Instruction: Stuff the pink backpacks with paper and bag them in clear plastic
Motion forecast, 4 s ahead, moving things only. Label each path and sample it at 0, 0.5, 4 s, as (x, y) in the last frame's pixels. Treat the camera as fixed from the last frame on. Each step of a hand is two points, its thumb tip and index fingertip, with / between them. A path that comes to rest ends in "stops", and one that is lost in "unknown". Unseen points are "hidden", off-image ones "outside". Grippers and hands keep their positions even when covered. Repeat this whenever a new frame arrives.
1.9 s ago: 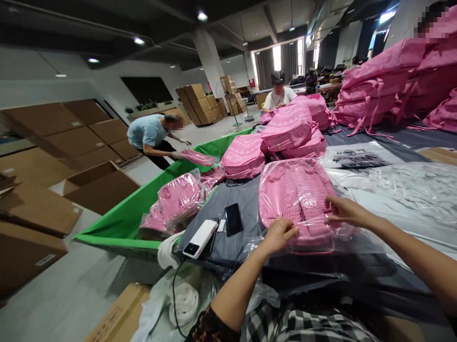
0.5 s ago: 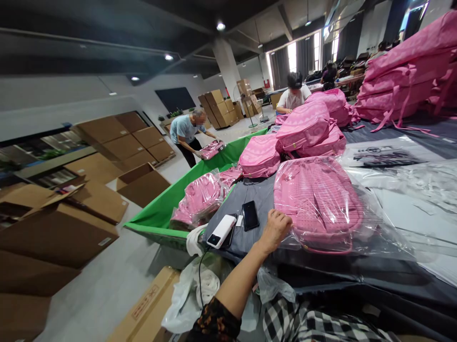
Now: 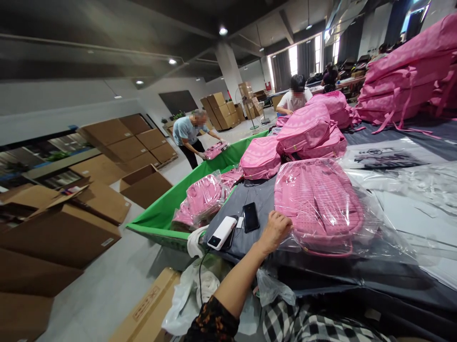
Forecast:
pink backpack in clear plastic bag: (318, 203) (318, 202) (202, 191)
pink patterned backpack: (304, 127) (304, 127) (311, 220)
left hand: (293, 226)/(291, 226) (294, 226)/(291, 225) (282, 259)/(282, 233)

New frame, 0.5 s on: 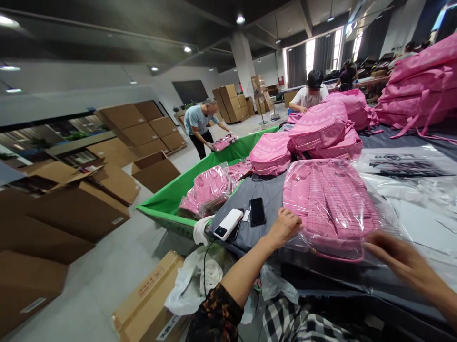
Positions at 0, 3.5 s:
pink backpack in clear plastic bag: (329, 205) (215, 181)
pink patterned backpack: (318, 126) (327, 223)
left hand: (302, 226)/(299, 226) (290, 258)/(291, 232)
right hand: (346, 243)/(350, 249) (361, 295)/(368, 301)

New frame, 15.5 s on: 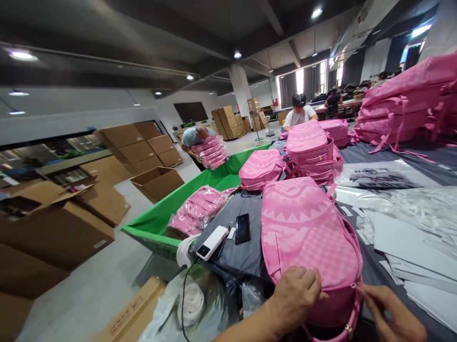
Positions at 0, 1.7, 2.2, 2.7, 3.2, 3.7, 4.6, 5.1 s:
pink patterned backpack: (308, 242) (313, 235) (312, 236) (317, 247) (305, 237) (289, 234) (286, 237) (286, 237)
left hand: (329, 290)/(320, 277) (352, 318)/(347, 324) (374, 339)/outside (293, 274)/(272, 248) (251, 291)/(256, 272) (269, 272)/(272, 257) outside/(411, 339) outside
right hand: (372, 290)/(366, 284) (336, 324)/outside (378, 302)/(370, 311) (384, 294)/(391, 294) (254, 314)/(261, 319) (426, 294)/(425, 287) outside (387, 336)/(389, 339)

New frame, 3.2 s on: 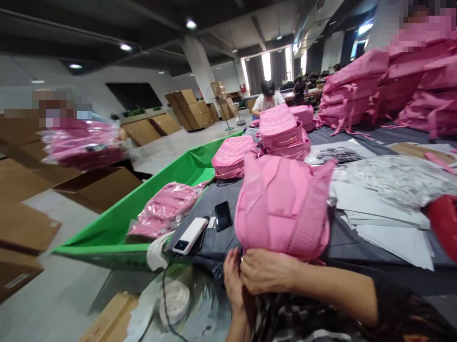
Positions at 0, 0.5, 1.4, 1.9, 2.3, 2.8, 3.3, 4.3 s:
pink patterned backpack: (283, 206) (270, 208) (267, 209) (267, 209) (267, 209) (263, 208) (265, 207) (260, 212)
small translucent plastic sleeve: hidden hidden (381, 279) (347, 279) (337, 278) (325, 277) (297, 270) (295, 287)
left hand: (239, 264)/(242, 247) (254, 244)/(256, 230) (391, 303)/(362, 259) (346, 285)/(327, 278) (298, 272)/(289, 261) (300, 273)/(303, 277) (299, 273)/(295, 274) (283, 256)/(284, 258)
right hand: (244, 280)/(252, 282) (370, 229)/(369, 225) (377, 263)/(386, 272) (347, 262)/(349, 265) unknown

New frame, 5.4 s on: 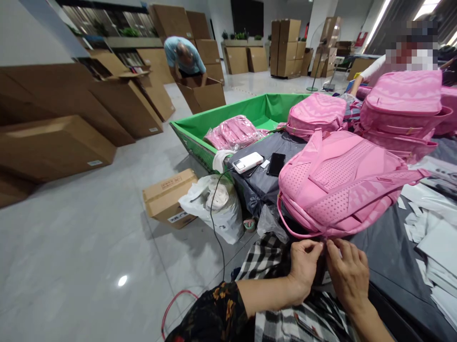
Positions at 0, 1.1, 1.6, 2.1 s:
small translucent plastic sleeve: (323, 258) (323, 273) stops
left hand: (326, 242)/(328, 248) (337, 252)/(331, 243) (320, 243)/(314, 242) (323, 247)/(316, 241)
right hand: (329, 249)/(327, 242) (369, 254)/(361, 256) outside outside

